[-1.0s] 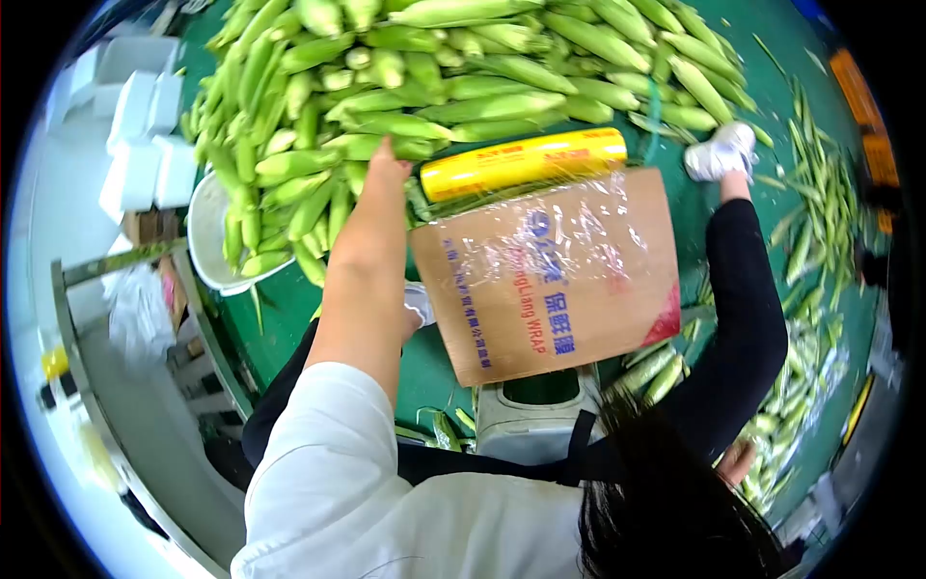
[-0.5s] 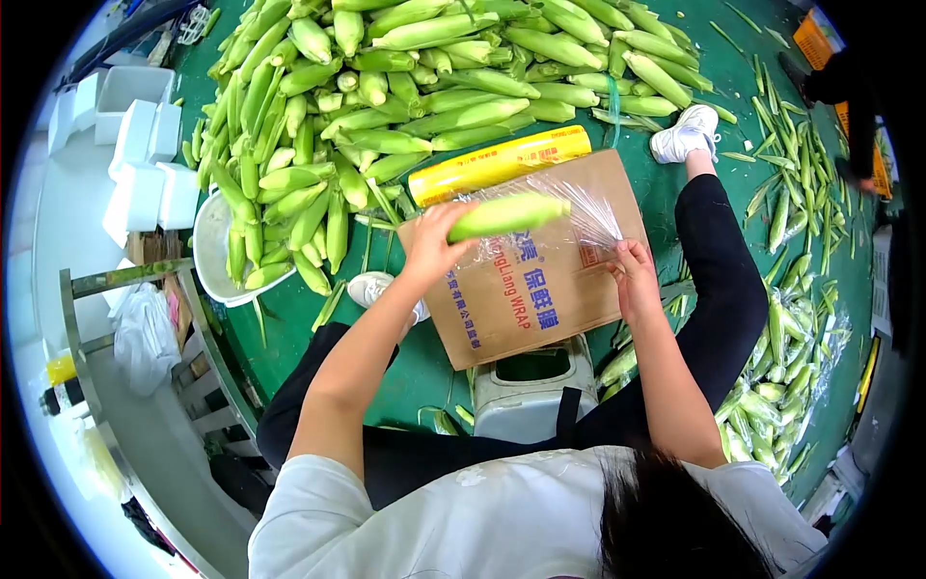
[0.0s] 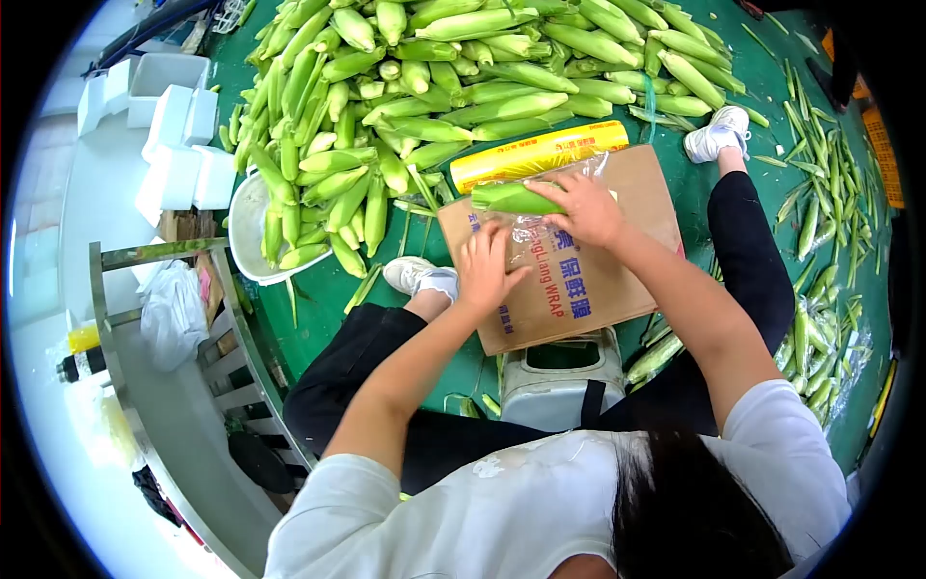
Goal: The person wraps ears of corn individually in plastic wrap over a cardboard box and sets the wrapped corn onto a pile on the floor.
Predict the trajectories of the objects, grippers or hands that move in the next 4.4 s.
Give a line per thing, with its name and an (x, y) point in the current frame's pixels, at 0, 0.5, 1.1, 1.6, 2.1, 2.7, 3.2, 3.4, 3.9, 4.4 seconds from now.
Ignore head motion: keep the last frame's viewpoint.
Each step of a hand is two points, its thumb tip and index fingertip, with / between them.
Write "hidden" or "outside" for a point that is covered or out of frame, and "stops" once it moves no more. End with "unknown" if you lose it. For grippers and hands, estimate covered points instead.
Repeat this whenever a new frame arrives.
green ear of corn: (530, 198) (558, 286) (551, 229) (637, 419) hidden hidden hidden hidden hidden hidden
green ear of corn: hidden hidden hidden hidden hidden (552, 185) (528, 223) (520, 219) (560, 286) (548, 236)
left hand: (520, 256)/(511, 237) (517, 272)/(520, 262) (581, 182)/(590, 176) (591, 266)/(613, 244) (420, 124)/(420, 130) (529, 212)/(526, 168) (508, 290)/(519, 272) (505, 286)/(493, 252) (498, 296)/(498, 290) (563, 184)/(577, 171)
right hand: (548, 219)/(532, 181) (576, 303)/(555, 274) (532, 250)/(521, 213) (640, 455)/(611, 406) (735, 466)/(747, 458) (652, 235)/(641, 237) (533, 240)/(538, 200) (538, 238)/(528, 193) (570, 299)/(557, 277) (530, 257)/(520, 221)

